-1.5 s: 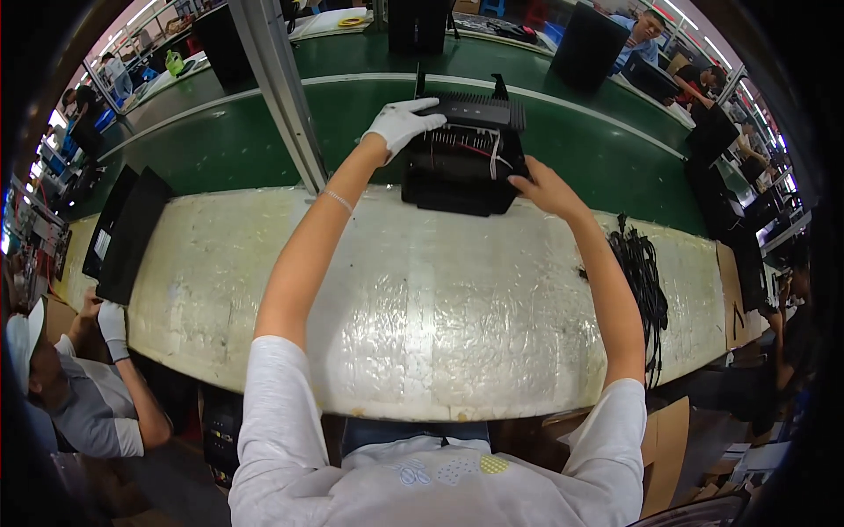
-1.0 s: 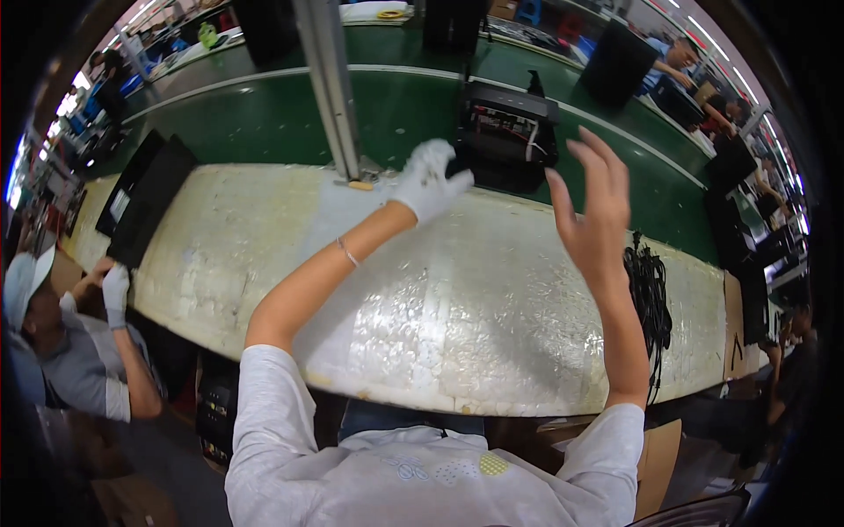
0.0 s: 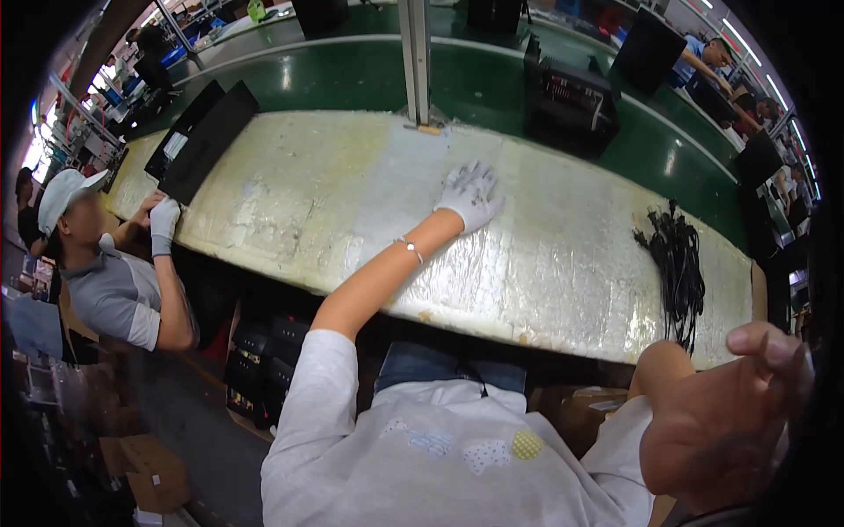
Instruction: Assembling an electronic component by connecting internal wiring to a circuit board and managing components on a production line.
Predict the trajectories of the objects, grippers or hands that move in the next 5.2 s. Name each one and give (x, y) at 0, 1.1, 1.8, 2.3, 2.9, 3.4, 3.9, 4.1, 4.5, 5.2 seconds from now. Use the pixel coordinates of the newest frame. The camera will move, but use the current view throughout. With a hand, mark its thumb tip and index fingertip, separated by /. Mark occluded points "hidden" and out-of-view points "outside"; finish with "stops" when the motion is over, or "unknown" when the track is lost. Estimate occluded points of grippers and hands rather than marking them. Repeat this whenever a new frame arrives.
black plastic device housing: (203, 141) (203, 141) (203, 141) (203, 141) (203, 141) (203, 141) (203, 141) (274, 178) (306, 213) (501, 192)
black ribbed cover with circuit board: hidden hidden hidden hidden hidden hidden hidden (251, 149) (286, 184) (502, 149)
left hand: (501, 199)/(490, 172) (482, 162)/(478, 146) stops
right hand: (698, 404)/(769, 339) (491, 178)/(493, 163) (488, 179)/(492, 165) unknown

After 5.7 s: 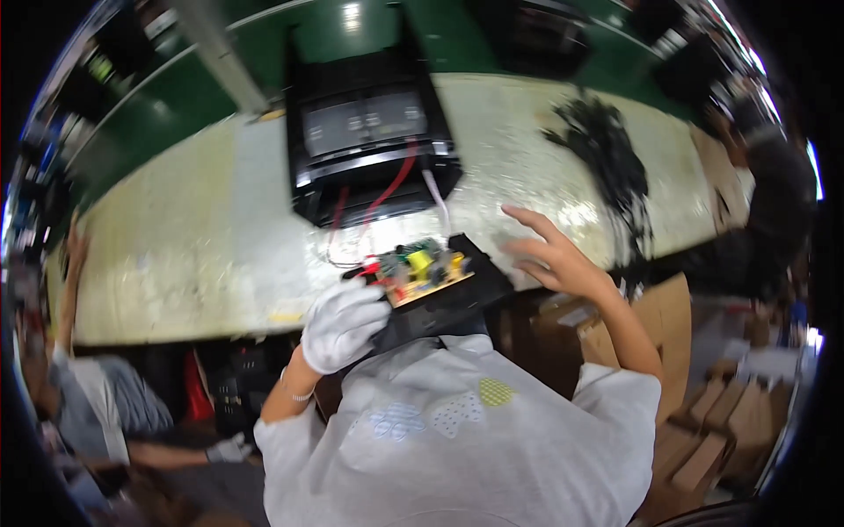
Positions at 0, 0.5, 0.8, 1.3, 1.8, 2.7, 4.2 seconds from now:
black ribbed cover with circuit board: (433, 290) (416, 280) stops
black power cord: hidden hidden hidden (657, 171) (403, 221) (411, 192) (426, 179)
left hand: (372, 332)/(375, 322) (379, 352)/(359, 304) (375, 338)/(356, 298) (341, 330)/(333, 303) (258, 81)/(312, 70) outside/(281, 13) (418, 216)/(431, 205)
right hand: (520, 269)/(511, 250) (602, 170)/(618, 159) (607, 165)/(617, 162) (659, 155)/(656, 161) (488, 207)/(448, 214) (448, 236)/(446, 228) (505, 204)/(508, 199)

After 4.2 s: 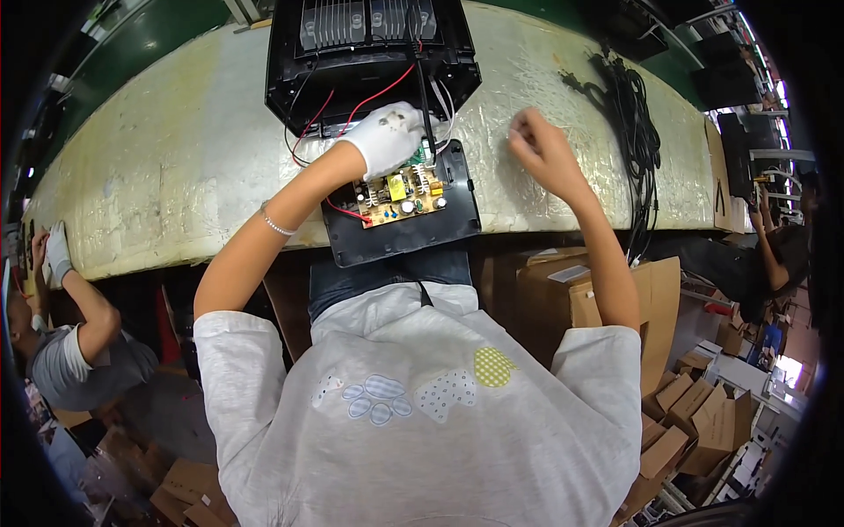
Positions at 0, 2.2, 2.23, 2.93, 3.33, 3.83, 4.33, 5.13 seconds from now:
black ribbed cover with circuit board: (400, 204) (400, 204) (400, 204) (400, 204) (400, 204) (400, 204) (409, 192) (436, 183)
black power cord: (425, 99) (430, 78) (430, 79) (431, 77) (439, 92) (442, 83) hidden hidden
left hand: (411, 136)/(427, 128) (435, 140)/(454, 125) (437, 140)/(452, 126) (433, 141)/(453, 131) (426, 117)/(432, 112) (462, 119)/(430, 109) (353, 259)/(361, 245) (406, 216)/(374, 159)
right hand: (511, 136)/(513, 132) (465, 134)/(467, 125) (465, 134)/(467, 125) (460, 134)/(461, 127) (487, 130)/(488, 128) (471, 129)/(485, 129) (413, 138)/(372, 124) (393, 137)/(400, 106)

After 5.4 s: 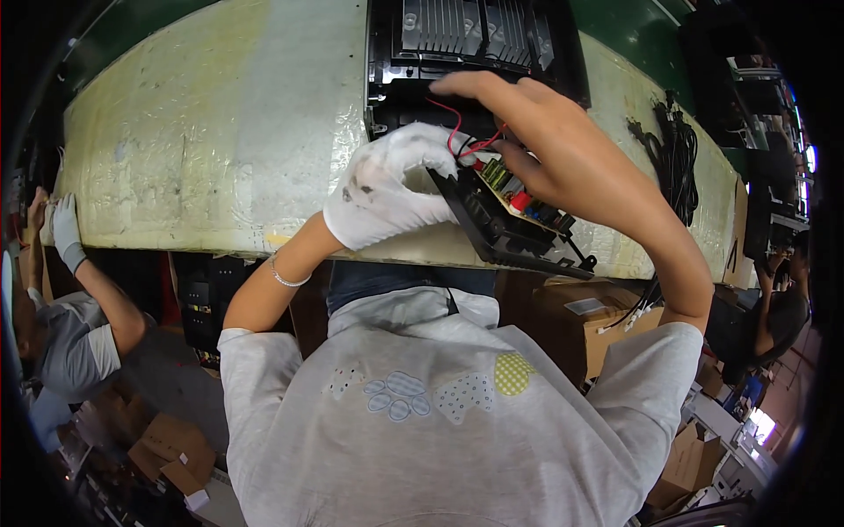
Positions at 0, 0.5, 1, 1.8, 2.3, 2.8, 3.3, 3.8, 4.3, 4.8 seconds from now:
left hand: (463, 213)/(450, 173) (459, 197)/(451, 154) (452, 190)/(445, 156) (449, 199)/(452, 170) (451, 200)/(455, 167) (446, 194)/(449, 171) (440, 194)/(453, 158) (443, 202)/(465, 172) (444, 202)/(462, 169) (443, 200)/(459, 159)
right hand: (503, 144)/(473, 103) (500, 161)/(491, 147) (490, 153)/(471, 131) (501, 158)/(478, 145) (500, 178)/(487, 164) (503, 179)/(490, 163) (506, 187)/(488, 167) (521, 191)/(500, 171) (528, 192)/(499, 175) (516, 183)/(505, 167)

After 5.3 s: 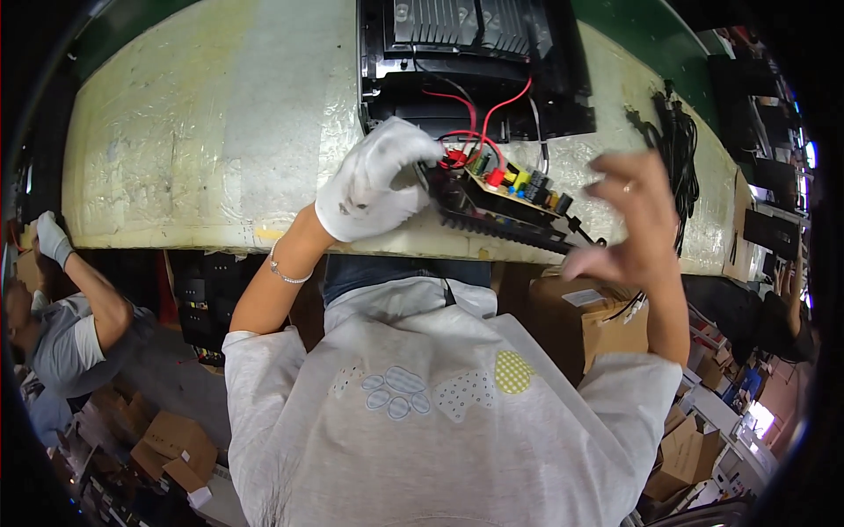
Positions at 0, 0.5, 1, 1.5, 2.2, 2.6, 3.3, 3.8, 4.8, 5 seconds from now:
black plastic device housing: (472, 53) (472, 53) (458, 28) outside outside stops
black ribbed cover with circuit board: (508, 208) outside outside outside hidden hidden hidden hidden hidden hidden
bundle of black power cords: (678, 152) (678, 152) (678, 152) (678, 152) (673, 173) (670, 176) (673, 165) (685, 167) (673, 166) (673, 166)
left hand: (418, 185)/(440, 153) outside (442, 45)/outside outside (445, 109)/(450, 66) (445, 98)/(451, 64) unknown
right hand: (553, 244)/(596, 186) outside (530, 139)/(532, 78) outside (684, 162)/(690, 177) (672, 164)/(674, 173) (639, 116)/(646, 114) (626, 102)/(613, 87) (446, 49)/(453, 28) (446, 51)/(454, 30)

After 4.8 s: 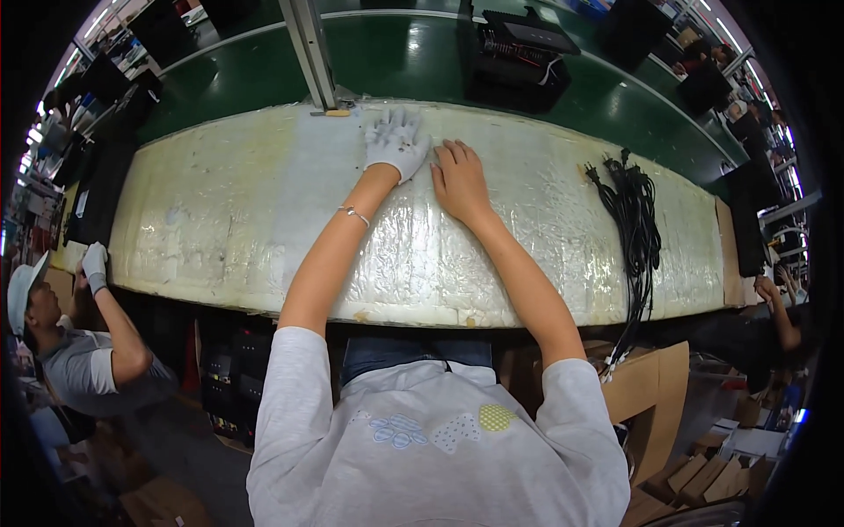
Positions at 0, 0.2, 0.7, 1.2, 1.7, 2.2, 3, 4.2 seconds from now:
black plastic device housing: (98, 188) (98, 188) (98, 188) (98, 188) (98, 188) (186, 196) (393, 247) (433, 153)
black ribbed cover with circuit board: hidden hidden hidden hidden hidden (154, 174) (391, 227) (445, 300)
left hand: (425, 138)/(413, 113) (424, 138)/(411, 113) (427, 141)/(416, 115) (425, 131)/(410, 104) (152, 146)/(102, 118) (125, 189)/(114, 204) (332, 219)/(306, 178) (390, 362)/(383, 320)
right hand: (434, 167)/(438, 149) (435, 168)/(439, 150) (436, 168)/(441, 147) (438, 166)/(447, 135) (410, 179)/(414, 142) (221, 247)/(228, 190) (467, 311)/(457, 291) (642, 241)/(653, 240)

